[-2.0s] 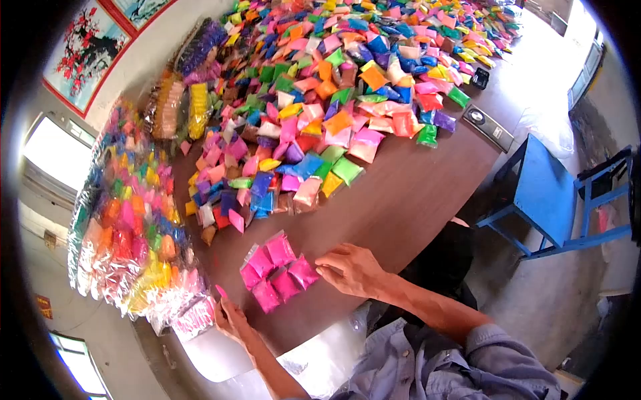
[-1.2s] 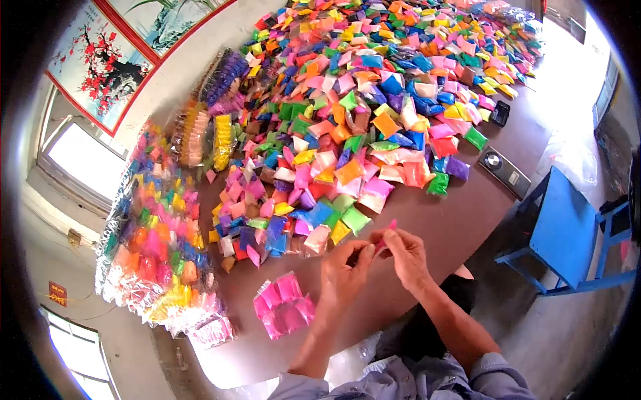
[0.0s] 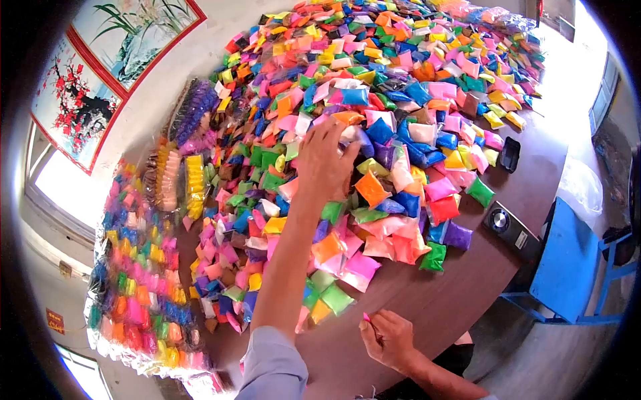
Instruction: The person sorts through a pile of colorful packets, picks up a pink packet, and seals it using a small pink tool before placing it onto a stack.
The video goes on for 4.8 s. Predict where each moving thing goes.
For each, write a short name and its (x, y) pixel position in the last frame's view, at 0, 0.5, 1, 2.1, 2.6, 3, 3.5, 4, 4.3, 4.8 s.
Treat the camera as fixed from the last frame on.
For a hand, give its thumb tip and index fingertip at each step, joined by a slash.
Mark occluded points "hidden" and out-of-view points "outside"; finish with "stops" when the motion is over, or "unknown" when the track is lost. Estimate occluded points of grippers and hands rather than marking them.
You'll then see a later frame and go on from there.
small pink pointed tool: (367, 318) (365, 320) (364, 320) (366, 321) (369, 317) (371, 319) (392, 330) (371, 352) (370, 353) (381, 356)
bright pink zip packet: hidden hidden hidden hidden hidden (296, 243) (378, 348) (362, 358) (364, 360) (370, 361)
left hand: (355, 142)/(345, 130) (314, 150)/(307, 138) (275, 148)/(267, 147) (313, 193)/(318, 183) (297, 238)/(293, 214) (295, 254)/(284, 231) (364, 362)/(372, 354) (346, 352)/(350, 346) (347, 353)/(350, 350) (359, 356)/(366, 352)
right hand: (365, 324)/(369, 326) (363, 326)/(369, 327) (362, 325)/(367, 327) (365, 324)/(372, 329) (369, 323)/(376, 330) (370, 325)/(379, 332) (389, 337)/(379, 338) (369, 360)/(373, 355) (369, 362)/(375, 356) (374, 361)/(382, 357)

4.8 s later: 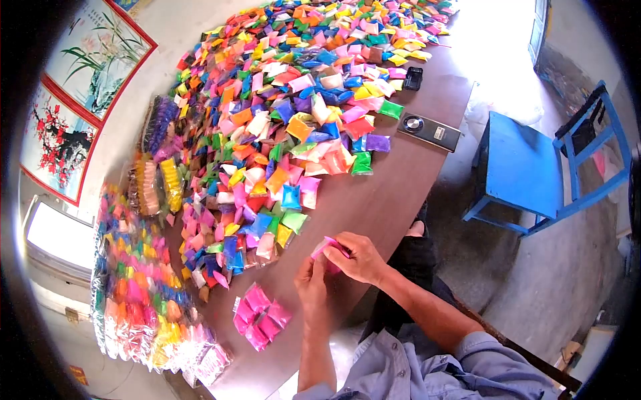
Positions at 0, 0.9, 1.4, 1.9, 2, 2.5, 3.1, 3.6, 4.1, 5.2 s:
small pink pointed tool: (335, 244) (334, 244) (342, 233) hidden hidden hidden (344, 231) (345, 232) (343, 232) hidden
bright pink zip packet: (329, 256) (330, 258) (331, 244) (332, 238) (334, 236) (334, 243) (337, 247) (338, 252) (336, 250) (333, 236)
left hand: (319, 255)/(325, 252) (318, 256)/(326, 258) (324, 244)/(330, 245) stops
right hand: (328, 248)/(338, 249) (328, 251)/(333, 252) (335, 239)/(334, 238) (339, 234)/(337, 235) (340, 234)/(337, 234) (338, 234)/(336, 238) (339, 236)/(341, 242) (340, 238)/(342, 244) (337, 238)/(337, 240) (340, 233)/(338, 236)

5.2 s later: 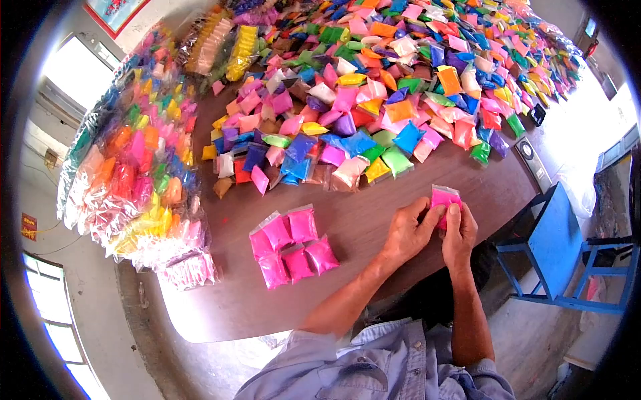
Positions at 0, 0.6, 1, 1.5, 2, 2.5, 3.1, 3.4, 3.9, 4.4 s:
bright pink zip packet: (445, 204) (448, 200) (445, 203) (441, 211) (440, 221) (442, 223) (442, 214) (444, 212) (446, 207) (450, 202)

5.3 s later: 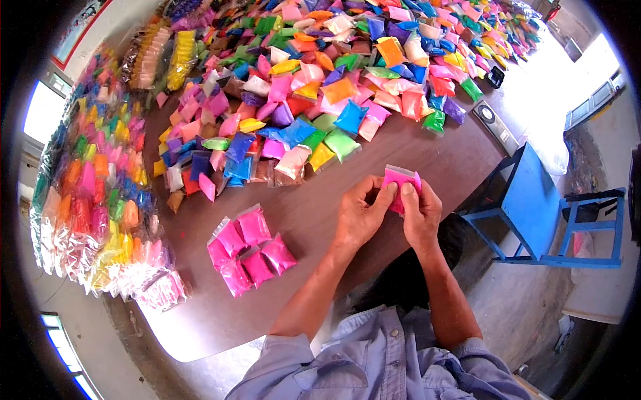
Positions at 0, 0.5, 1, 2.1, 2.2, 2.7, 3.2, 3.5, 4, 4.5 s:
bright pink zip packet: (401, 187) (395, 196) (393, 200) (399, 190) (399, 188) stops
right hand: (404, 185)/(400, 186) (404, 188)/(400, 190) (402, 189)/(398, 192) (407, 185)/(404, 180) (404, 185)/(402, 181) (410, 182)/(406, 178) (411, 184)/(405, 178) (412, 185)/(408, 179) (420, 186)/(416, 179) (418, 189)/(415, 184)

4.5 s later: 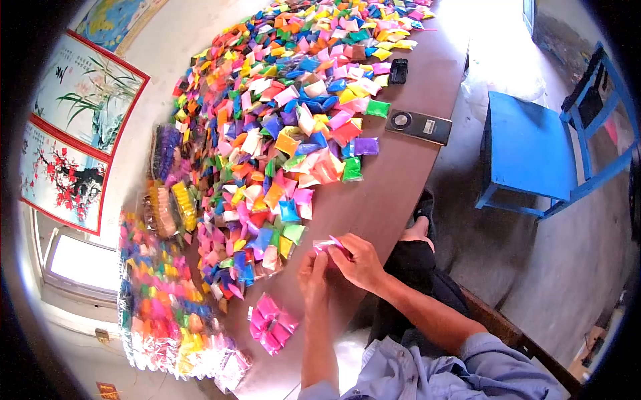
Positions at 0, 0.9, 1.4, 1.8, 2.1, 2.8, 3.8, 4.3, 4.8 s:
bright pink zip packet: (324, 249) (327, 260) (326, 266) (327, 265) (327, 261) (325, 254) (332, 244) (328, 251) (328, 259)

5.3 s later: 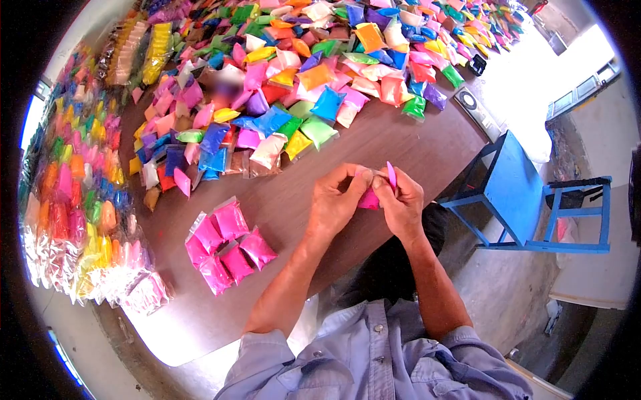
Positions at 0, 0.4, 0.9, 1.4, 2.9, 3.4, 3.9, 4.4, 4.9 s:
bright pink zip packet: (371, 191) (369, 191) (369, 192) (369, 191) (374, 176) (376, 171) (380, 165) stops
right hand: (376, 177)/(374, 179) (380, 175)/(378, 176) (379, 175)/(377, 176) (381, 174)/(377, 177) (381, 173)/(378, 173) (381, 171)/(377, 164) (382, 170)/(379, 165) stops

